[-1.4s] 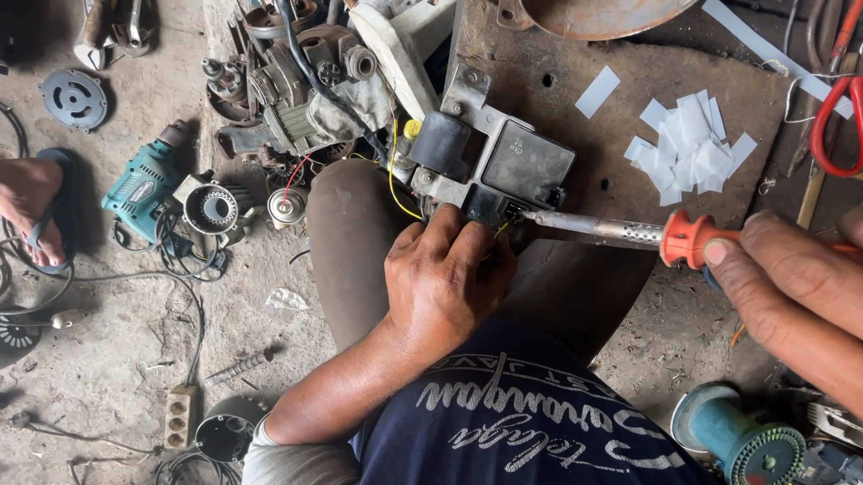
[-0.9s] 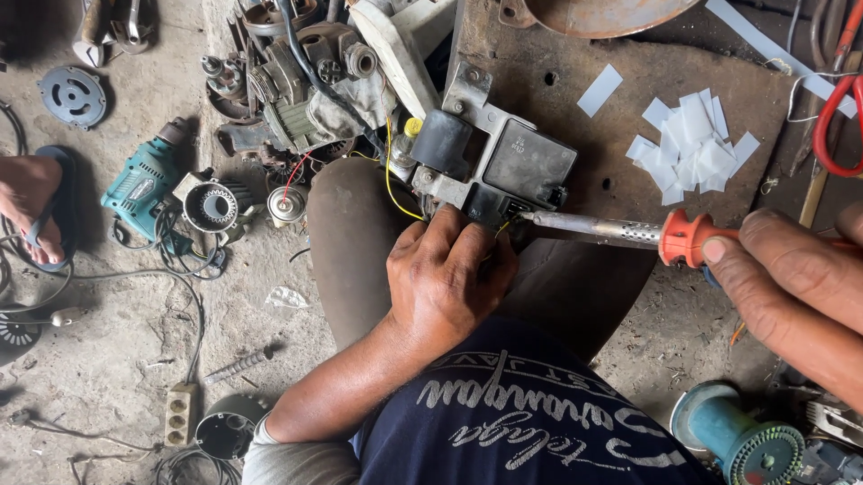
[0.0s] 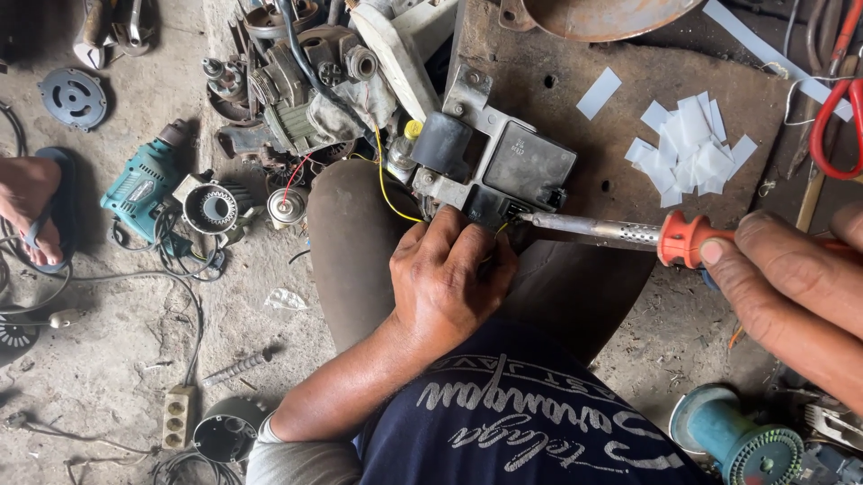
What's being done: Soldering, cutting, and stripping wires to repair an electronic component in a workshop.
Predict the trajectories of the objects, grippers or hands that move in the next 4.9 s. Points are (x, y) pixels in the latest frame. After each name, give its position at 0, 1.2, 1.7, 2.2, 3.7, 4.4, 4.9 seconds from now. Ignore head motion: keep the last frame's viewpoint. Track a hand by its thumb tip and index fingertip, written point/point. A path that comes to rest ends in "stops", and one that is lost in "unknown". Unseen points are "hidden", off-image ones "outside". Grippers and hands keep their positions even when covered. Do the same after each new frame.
large red-handled scissors: (839, 120) (839, 120) hidden hidden (755, 300) (640, 319) (603, 295)
grey metal ignition module with black coil: (488, 156) (484, 133) (496, 130) (427, 122) (498, 145) (492, 144) (507, 153)
thin yellow wire: (387, 202) (388, 180) (398, 171) hidden (410, 194) (414, 196) (471, 252)
left hand: (498, 238)/(485, 244) (503, 203)/(488, 229) (507, 199)/(501, 200) (454, 196)/(447, 210) (514, 234)/(512, 239) (513, 236)/(507, 246) outside

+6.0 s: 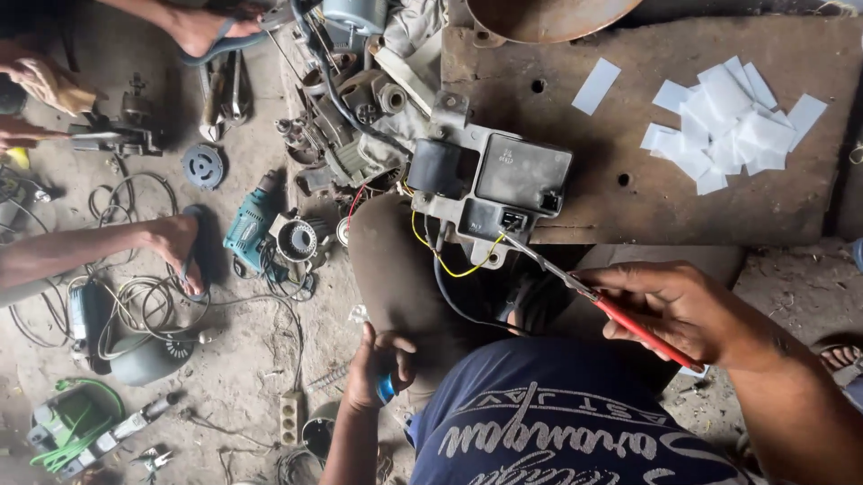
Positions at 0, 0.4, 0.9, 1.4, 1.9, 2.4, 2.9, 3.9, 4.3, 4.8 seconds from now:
large red-handled scissors: (610, 307) (609, 307) (605, 309) (607, 314) (610, 317) (607, 309) (611, 314) (616, 314) (664, 309) (646, 268)
small blue solder spool: (386, 389) (391, 379) (387, 379) (388, 379) (391, 375) (393, 374) (393, 375) (394, 376) (399, 367) (404, 363)
left hand: (358, 322)/(408, 346) (370, 318)/(412, 346) (370, 317)/(408, 351) (371, 318)/(410, 350) (387, 318)/(412, 346) (386, 319)/(409, 334) (388, 319)/(413, 337) (390, 316)/(417, 338) (394, 311)/(422, 331) (397, 305)/(426, 321)
right hand: (615, 336)/(584, 277) (623, 345)/(589, 286) (615, 354)/(584, 289) (616, 364)/(585, 292) (631, 349)/(596, 294) (627, 356)/(594, 288) (636, 350)/(602, 291) (641, 357)/(600, 291) (698, 341)/(648, 280) (699, 292)/(638, 217)

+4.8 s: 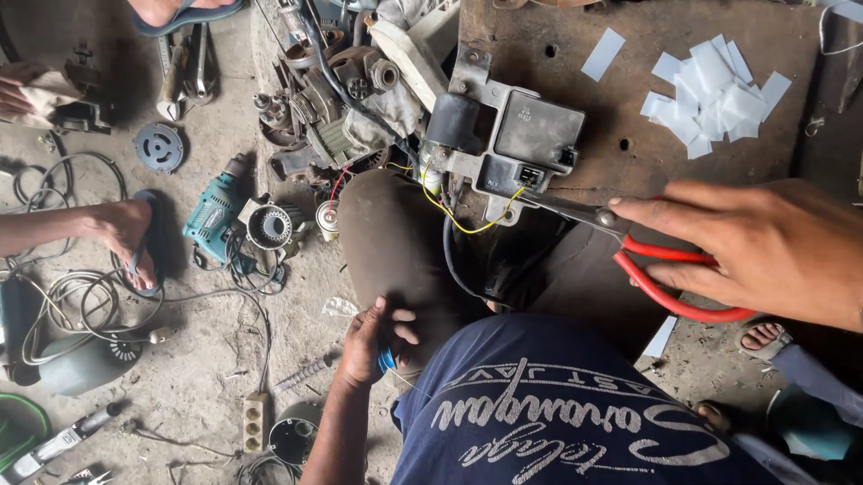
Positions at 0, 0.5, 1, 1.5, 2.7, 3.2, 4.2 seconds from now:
large red-handled scissors: (641, 247) (648, 221) (705, 287) (822, 160) (852, 125) stops
thin yellow wire: (469, 232) (469, 232) (469, 232) (469, 232) (528, 286) (532, 274) (539, 204)
small blue solder spool: (386, 360) (387, 360) (383, 356) (396, 340) hidden hidden hidden
left hand: (376, 300)/(406, 316) (378, 300)/(407, 317) (373, 297)/(404, 315) (397, 294)/(414, 296) (510, 249)/(506, 225) (509, 222)/(510, 196) (566, 254)/(544, 110)
right hand: (679, 271)/(625, 202) (709, 224)/(626, 192) (726, 294)/(666, 242) (782, 184)/(805, 137) (542, 209)/(525, 186) (556, 215)/(515, 193) (577, 246)/(579, 182)

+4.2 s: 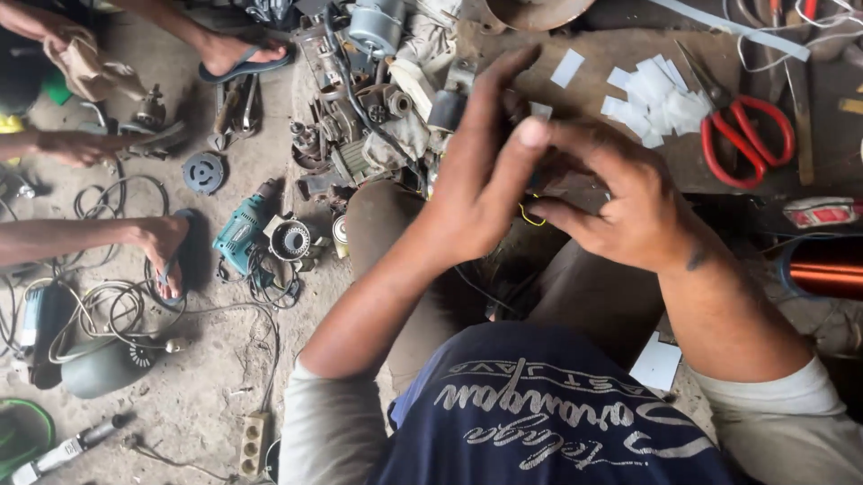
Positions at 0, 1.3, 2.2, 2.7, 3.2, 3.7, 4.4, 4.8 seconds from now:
grey metal ignition module with black coil: (458, 108) (501, 128) (496, 118) (511, 120) (512, 105) (504, 109) (495, 108) (495, 108)
thin yellow wire: (533, 221) (533, 221) (533, 221) (533, 221) (533, 221) (533, 221) (484, 209) (477, 151)
left hand: (531, 133)/(525, 56) (459, 183)/(464, 169) (485, 204)/(475, 173) (482, 215)/(481, 170) (475, 222)/(481, 172) (468, 227)/(464, 182) (379, 263)/(410, 254) (350, 294)/(376, 279)
right hand: (545, 198)/(547, 132) (597, 153)/(561, 164) (557, 158)/(516, 158) (625, 108)/(570, 127) (599, 165)/(545, 167) (543, 184)/(499, 172) (521, 182)/(507, 172) (504, 139)/(488, 132)

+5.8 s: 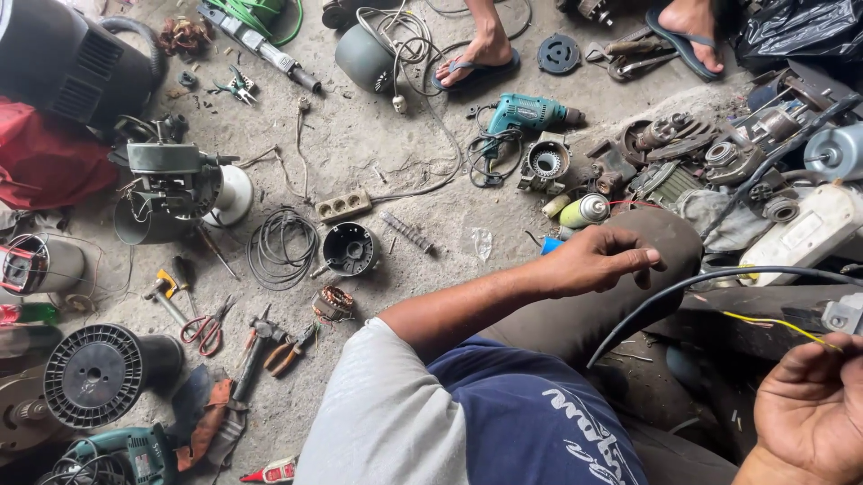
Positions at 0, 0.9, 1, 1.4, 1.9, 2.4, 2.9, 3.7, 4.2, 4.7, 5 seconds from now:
grey metal ignition module with black coil: (845, 314) (845, 314) (845, 314) (845, 314) (845, 314) (845, 314) (845, 314) outside outside outside outside
thin yellow wire: (789, 325) (763, 368) (763, 374) (780, 405) (777, 416) (775, 373) (745, 385) (825, 462) (753, 419) (780, 409) (780, 409)
left hand: (649, 257)/(654, 275) (657, 271)/(648, 294) (659, 272)/(651, 295) (663, 277)/(654, 300) (673, 295)/(671, 307) (696, 296)/(684, 307) (794, 313)/(774, 316) (848, 338)/(848, 331) (856, 344)/(862, 336) outside (849, 330)/outside
right hand: (860, 355)/outside (846, 374)/(841, 366) (846, 377)/(843, 370) (855, 389)/(844, 382) (812, 417)/(809, 391) outside (824, 384)/(833, 361) (843, 406)/(837, 381) (780, 377)/(788, 355) outside outside

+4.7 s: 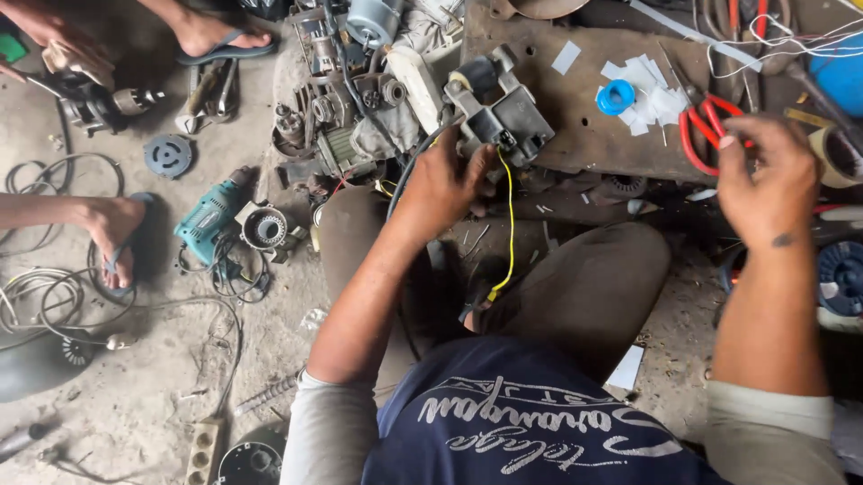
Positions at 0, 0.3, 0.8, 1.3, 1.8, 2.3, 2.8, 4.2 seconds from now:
large red-handled scissors: (705, 119) (695, 126) (700, 219) (468, 301) (456, 283) (459, 279) (489, 315) hidden
grey metal ignition module with black coil: (499, 108) (496, 113) (496, 133) stops
thin yellow wire: (512, 229) (512, 229) (448, 222) (425, 226) (415, 227) (422, 219) (391, 224) (408, 220)
left hand: (484, 154)/(469, 126) (459, 163)/(446, 129) (433, 281)/(433, 282) (367, 281)/(387, 271) (353, 294)/(376, 264) (360, 290)/(376, 262) (306, 279)/(296, 262) (300, 263)/(308, 264)
right hand: (729, 147)/(729, 127) (714, 163)/(718, 125) (678, 225)/(672, 209) (452, 311)/(466, 330) (447, 291)/(460, 307) (446, 286)/(466, 300) (482, 332)/(487, 334) (672, 170)/(662, 144)

